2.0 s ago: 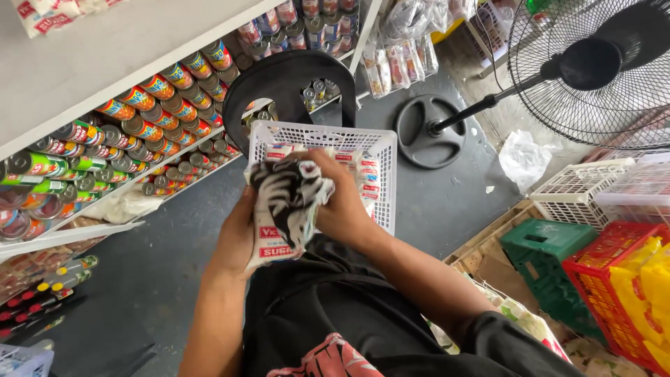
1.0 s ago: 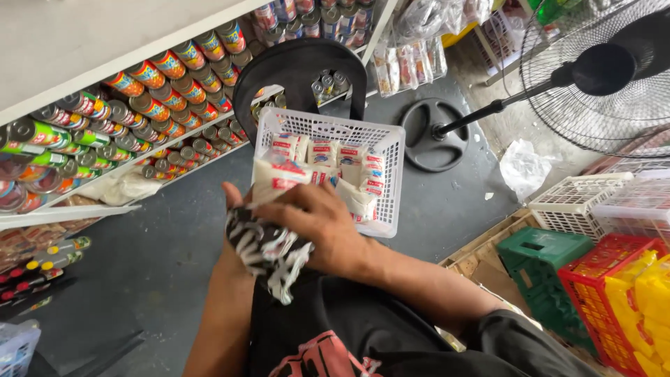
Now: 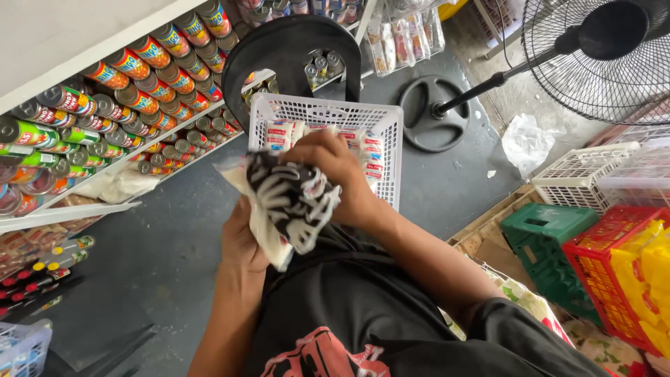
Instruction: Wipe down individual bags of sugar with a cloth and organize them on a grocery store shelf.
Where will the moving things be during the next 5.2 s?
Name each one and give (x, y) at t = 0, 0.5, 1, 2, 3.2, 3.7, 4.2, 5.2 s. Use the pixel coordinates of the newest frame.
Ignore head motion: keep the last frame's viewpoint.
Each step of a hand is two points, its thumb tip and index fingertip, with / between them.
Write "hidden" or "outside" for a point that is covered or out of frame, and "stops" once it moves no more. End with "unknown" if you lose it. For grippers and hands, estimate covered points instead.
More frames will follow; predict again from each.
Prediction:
black and white patterned cloth: (293, 197) (254, 266) (273, 171) (284, 180) (318, 176) (322, 190) stops
white Victoria sugar bag: (260, 215) (232, 194) (275, 228) (277, 236) (230, 216) (204, 261) (160, 264) (153, 264)
left hand: (241, 193)/(269, 176) (198, 192)/(232, 170) (240, 193)/(288, 198) (243, 210)/(284, 195) (223, 196)/(205, 182) (177, 244)/(200, 205) (153, 252)/(168, 244) (121, 260)/(153, 252)
right hand: (291, 194)/(285, 157) (263, 265)/(244, 231) (269, 181)/(268, 148) (282, 189)/(278, 160) (318, 188)/(318, 193) (235, 252)/(228, 235) (163, 279)/(169, 263) (156, 283)/(165, 255)

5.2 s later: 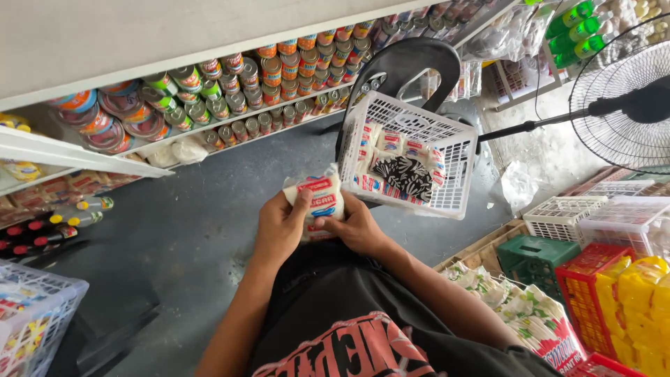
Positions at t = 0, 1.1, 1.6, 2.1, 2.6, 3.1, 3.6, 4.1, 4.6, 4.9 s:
white Victoria sugar bag: (317, 204) (387, 139) (369, 113) (359, 141) (371, 107) (348, 84) (344, 8) outside outside outside
left hand: (307, 193)/(314, 195) (370, 142)/(367, 136) (352, 91)/(345, 85) (330, 100)/(319, 73) (324, 134)/(315, 119) (302, 103)/(275, 74) (318, 74)/(310, 10) outside outside outside
right hand: (317, 222)/(317, 201) (371, 186)/(344, 149) (337, 156)/(332, 146) (336, 183)/(327, 144) (354, 149)/(358, 94) (320, 160)/(360, 59) (328, 80)/outside outside outside outside

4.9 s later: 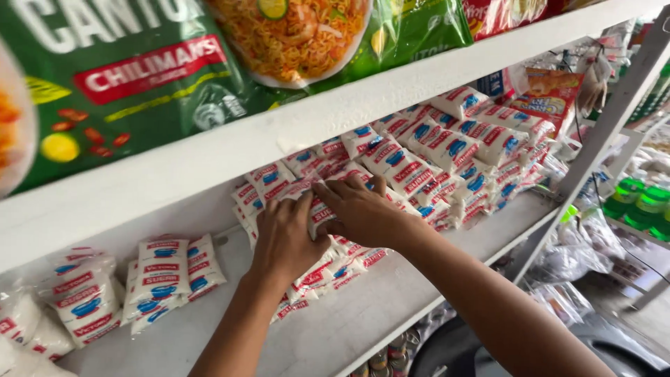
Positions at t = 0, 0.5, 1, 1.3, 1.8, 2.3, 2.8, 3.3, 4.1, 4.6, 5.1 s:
white Victoria sugar bag: (314, 213) (334, 191) (357, 165) stops
left hand: (325, 235)/(309, 190) (337, 237)/(334, 227) (364, 281)/(332, 210) outside/(369, 358) outside outside outside outside outside outside outside
right hand: (323, 235)/(317, 184) (332, 222)/(332, 208) (336, 251)/(329, 193) outside/(347, 338) outside outside outside outside outside outside outside

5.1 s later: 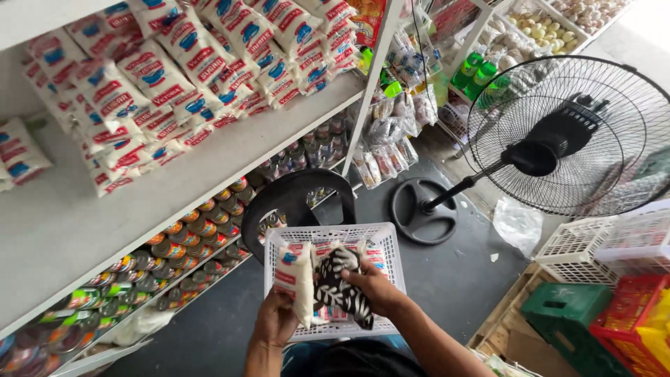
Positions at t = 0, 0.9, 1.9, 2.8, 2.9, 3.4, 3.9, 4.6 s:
black and white patterned cloth: (342, 285) (331, 293) (343, 300) (344, 301) (344, 303) (284, 320) (292, 302) outside
white Victoria sugar bag: (294, 281) (284, 294) (303, 308) (303, 319) (306, 322) (275, 317) (243, 308) (248, 289)
left hand: (286, 299)/(297, 273) (282, 315)/(279, 285) (308, 309)/(290, 278) (303, 317)/(296, 278) (302, 319)/(301, 275) (273, 309)/(275, 277) (235, 285)/(250, 265) (238, 274)/(270, 265)
right hand: (340, 273)/(333, 261) (332, 298)/(321, 282) (334, 277)/(323, 256) (341, 273)/(328, 258) (342, 276)/(327, 257) (309, 324)/(292, 266) (309, 284)/(311, 257) (251, 362)/(254, 321)

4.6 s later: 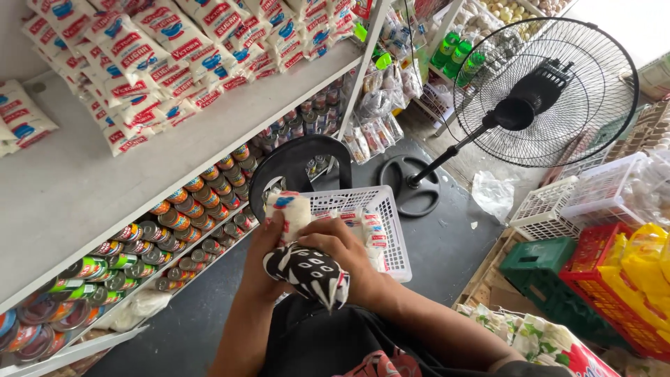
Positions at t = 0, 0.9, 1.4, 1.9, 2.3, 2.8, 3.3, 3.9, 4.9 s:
black and white patterned cloth: (308, 274) (309, 292) (324, 204) (309, 261) (320, 278) (312, 234) (320, 260) (303, 209) (273, 218)
white Victoria sugar bag: (290, 218) (266, 224) (283, 236) (270, 247) (280, 232) (279, 222) (280, 227) (270, 253) (254, 246)
left hand: (273, 213)/(299, 208) (246, 205)/(273, 202) (246, 219)/(280, 206) (238, 244)/(278, 222) (245, 224)/(281, 194) (245, 215)/(271, 186) (251, 211)/(275, 191) (235, 230)/(263, 201) (217, 220)/(239, 202)
right hand: (299, 278)/(304, 237) (301, 292)/(290, 271) (306, 212)/(312, 178) (301, 269)/(295, 235) (315, 273)/(298, 252) (304, 253)/(300, 207) (309, 268)/(305, 233) (289, 217)/(288, 201) (260, 231)/(259, 205)

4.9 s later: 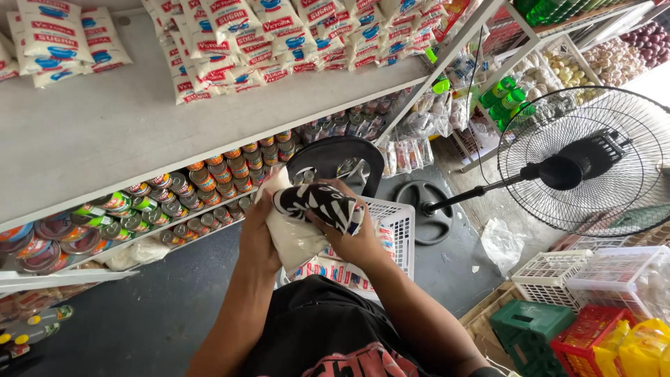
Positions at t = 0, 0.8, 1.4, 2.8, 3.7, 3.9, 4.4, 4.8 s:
black and white patterned cloth: (322, 206) (341, 205) (323, 265) (350, 294) (354, 256) (371, 241) (382, 329) (406, 328)
white Victoria sugar bag: (291, 227) (320, 242) (306, 213) (306, 226) (317, 257) (327, 270) (337, 253) (348, 264)
left hand: (267, 193)/(287, 181) (290, 196)/(304, 176) (261, 195)/(294, 192) (304, 231)/(321, 204) (302, 219)/(344, 227) (315, 232)/(351, 229) (312, 226)/(352, 214) (329, 277)/(358, 266)
right hand: (307, 215)/(312, 190) (336, 211)/(341, 180) (329, 275)/(317, 249) (347, 294)/(347, 262) (342, 247)/(362, 221) (351, 241)/(378, 217) (368, 318)/(389, 296) (397, 310)/(415, 288)

